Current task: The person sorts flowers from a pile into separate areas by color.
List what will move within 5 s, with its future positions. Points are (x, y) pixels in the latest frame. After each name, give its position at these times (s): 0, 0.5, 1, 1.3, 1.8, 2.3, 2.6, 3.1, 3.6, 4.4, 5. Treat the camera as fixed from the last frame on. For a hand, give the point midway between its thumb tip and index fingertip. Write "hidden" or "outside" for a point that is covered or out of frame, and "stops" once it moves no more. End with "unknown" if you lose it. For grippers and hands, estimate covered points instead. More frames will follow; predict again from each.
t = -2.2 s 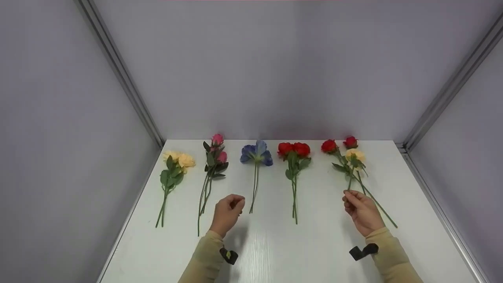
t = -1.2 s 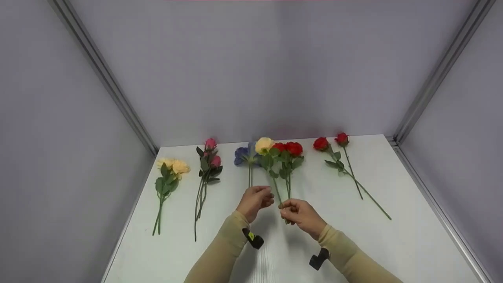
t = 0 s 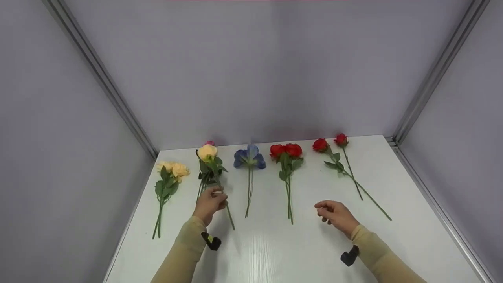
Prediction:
yellow rose with leaves: (215, 175) (176, 177) (165, 185) (164, 190) stops
left hand: (223, 192) (180, 196) (155, 205) (155, 213) (158, 219) (156, 217) (158, 217) (157, 220) (158, 220) (158, 219) (171, 202)
right hand: (315, 210) (356, 204) (381, 199) (383, 199) (382, 199) (381, 200) (380, 200) (379, 198) (372, 204) (365, 203) (349, 195)

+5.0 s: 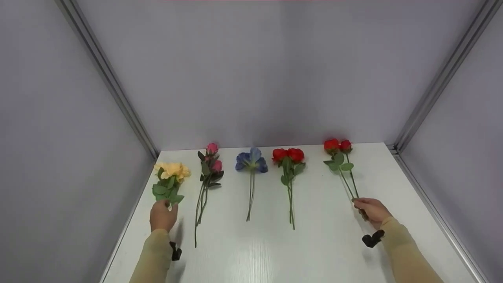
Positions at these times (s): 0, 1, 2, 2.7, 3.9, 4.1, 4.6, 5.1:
red rose with leafy stem: (342, 173) (301, 167) (289, 175) stops
left hand: (172, 203) (285, 198) (290, 205) (291, 210) stops
right hand: (352, 202) (308, 198) (290, 208) (292, 213) (337, 198) (354, 195) (363, 197) (359, 198)

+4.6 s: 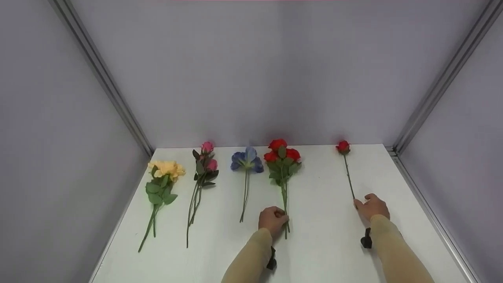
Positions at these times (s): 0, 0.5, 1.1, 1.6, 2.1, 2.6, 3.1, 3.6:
red rose with bare stem: (347, 171) (347, 171) (347, 170) (348, 171) (342, 173) (306, 165) (288, 178) hidden
left hand: (285, 216) (285, 216) (284, 216) (284, 216) (283, 208) (287, 196) (290, 205) (282, 213)
right hand: (360, 200) (355, 201) (353, 201) (353, 202) (341, 196) (311, 199) (289, 213) (286, 219)

